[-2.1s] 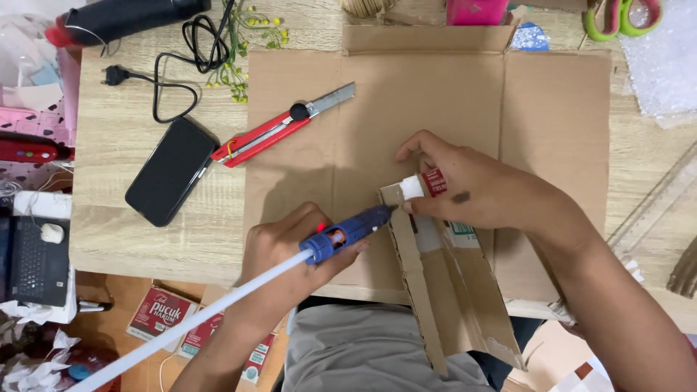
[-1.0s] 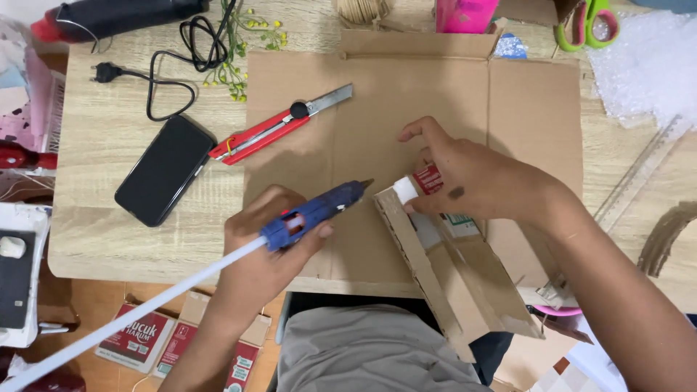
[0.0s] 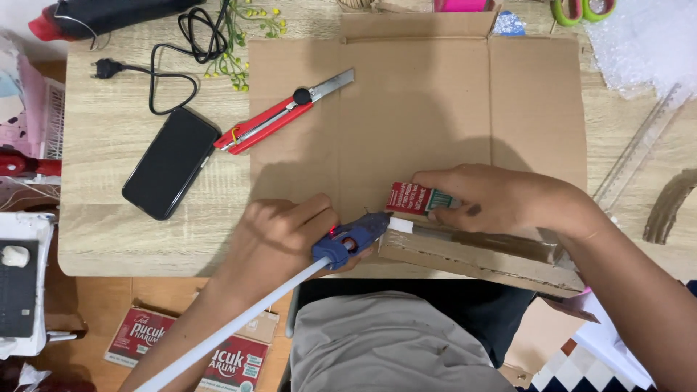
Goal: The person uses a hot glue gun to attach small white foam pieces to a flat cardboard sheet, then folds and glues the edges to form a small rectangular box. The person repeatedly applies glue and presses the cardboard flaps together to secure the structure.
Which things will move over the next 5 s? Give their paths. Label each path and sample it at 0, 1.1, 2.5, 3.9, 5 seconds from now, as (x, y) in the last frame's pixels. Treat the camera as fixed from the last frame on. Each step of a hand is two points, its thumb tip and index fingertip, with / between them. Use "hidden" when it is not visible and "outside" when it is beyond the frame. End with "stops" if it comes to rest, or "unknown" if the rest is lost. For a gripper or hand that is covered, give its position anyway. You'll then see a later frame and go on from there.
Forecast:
blue hot glue gun: (351, 238) (351, 225) (353, 230) (323, 241) (297, 248)
folded cardboard box with white foam and red label: (477, 242) (475, 240) (476, 238) (468, 216) (447, 199)
left hand: (364, 241)/(315, 239) (358, 220)/(321, 226) (337, 226)/(323, 225) (350, 263)/(316, 237) (313, 261)/(303, 255)
right hand: (431, 213)/(411, 210) (439, 213)/(401, 188) (438, 209)/(401, 188) (463, 153)/(462, 106) (506, 232)/(497, 214)

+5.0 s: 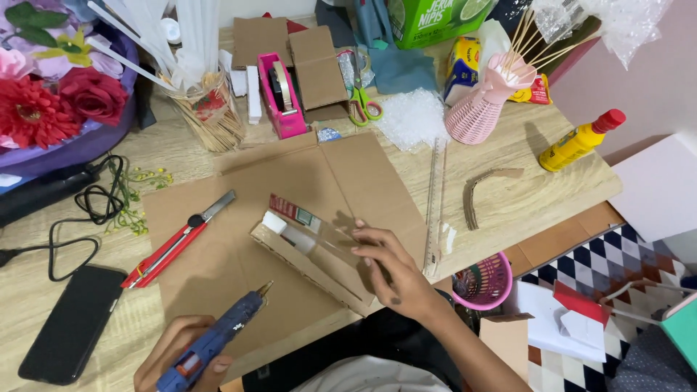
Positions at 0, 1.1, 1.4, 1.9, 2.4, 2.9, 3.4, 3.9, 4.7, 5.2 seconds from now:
blue hot glue gun: (212, 341) (225, 341) (234, 320) (225, 280) (225, 284) (303, 330) (325, 343) (322, 345) (243, 297) (217, 276)
left hand: (228, 345)/(221, 347) (244, 344)/(233, 330) (249, 324)/(237, 326) (238, 277)/(219, 305) (238, 281)/(222, 302) (318, 332)/(282, 356) (341, 343)/(314, 352) (338, 347)/(307, 361) (258, 297)/(236, 320) (233, 273)/(209, 298)
right hand: (370, 260)/(352, 249) (377, 313)/(383, 276) (366, 303)/(374, 269) (358, 299)/(365, 276) (362, 299)/(362, 294) (366, 296)/(364, 280) (384, 288)/(367, 278) (387, 287)/(368, 278) (383, 288)/(367, 279) (382, 290)/(367, 273)

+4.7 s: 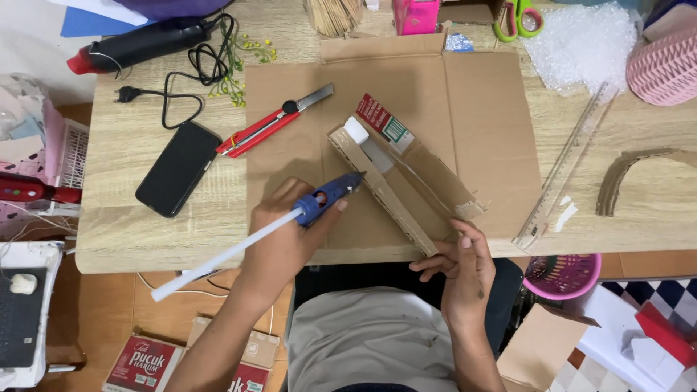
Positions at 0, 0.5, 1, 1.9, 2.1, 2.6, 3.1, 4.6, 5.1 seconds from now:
blue hot glue gun: (327, 197) (307, 168) (339, 199) (322, 176) (355, 214) (369, 246) (371, 251) (367, 220) (374, 239)
folded cardboard box with white foam and red label: (405, 177) (405, 179) (407, 179) (409, 175) (408, 177) (410, 178) (412, 173) (420, 171) (419, 172)
left hand: (341, 202)/(315, 216) (322, 169)/(293, 186) (349, 204)/(321, 210) (340, 177)/(307, 183) (371, 217)/(338, 219) (381, 247)/(345, 244) (377, 249)/(348, 251) (383, 220)/(343, 223) (392, 240)/(360, 234)
right hand: (468, 239)/(451, 223) (466, 241)/(454, 218) (464, 241)/(457, 214) (457, 241)/(459, 209) (458, 240)/(460, 209) (457, 244)/(462, 209) (465, 250)/(463, 215) (466, 248)/(464, 234) (464, 248)/(464, 233)

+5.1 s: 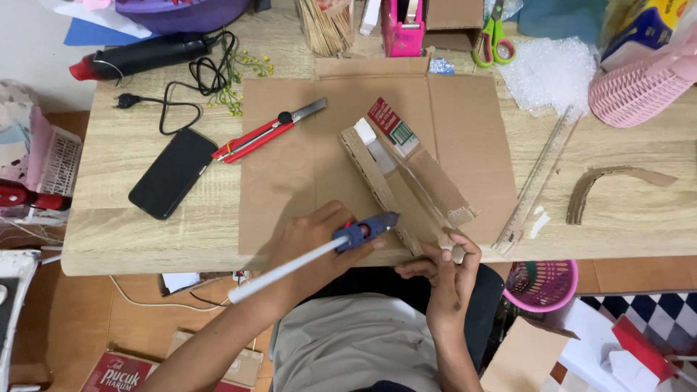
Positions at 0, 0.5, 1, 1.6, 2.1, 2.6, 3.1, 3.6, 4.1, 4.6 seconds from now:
blue hot glue gun: (365, 231) (331, 176) (301, 177) (302, 201) stops
folded cardboard box with white foam and red label: (406, 181) (404, 181) (414, 201) (421, 258) (362, 299) (377, 326) (402, 312) (409, 342) (408, 345) (423, 356)
left hand: (381, 242)/(350, 236) (347, 183)/(318, 188) (297, 205)/(285, 186) (399, 341)/(402, 262) (377, 341)/(378, 305) (396, 377)/(396, 300) (363, 311)/(379, 214) (389, 322)/(386, 234) (402, 336)/(399, 248) (418, 344)/(417, 255)
right hand: (448, 252)/(448, 239) (447, 253)/(449, 236) (451, 269)/(499, 251) (521, 366)/(602, 323) (475, 368)/(531, 342) outside (479, 283)/(452, 208) (472, 330)/(475, 237) (455, 328)/(478, 248) (459, 339)/(489, 269)

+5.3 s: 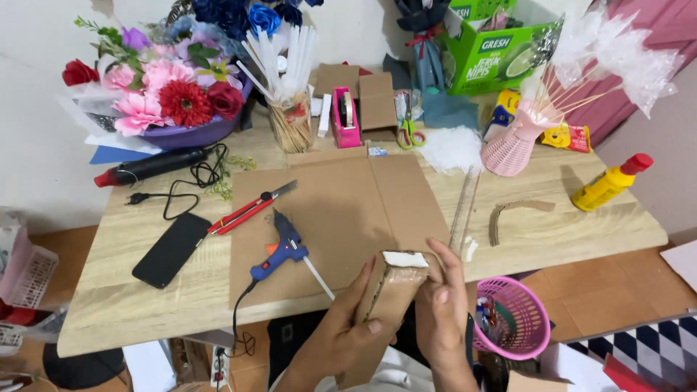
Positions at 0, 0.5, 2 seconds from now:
folded cardboard box with white foam and red label: (383, 310) (403, 301) (420, 285)
left hand: (384, 322)/(375, 256) (393, 319)/(395, 260) (381, 338)/(372, 293)
right hand: (442, 291)/(429, 240) (417, 280)/(404, 258) (399, 332)/(455, 279)

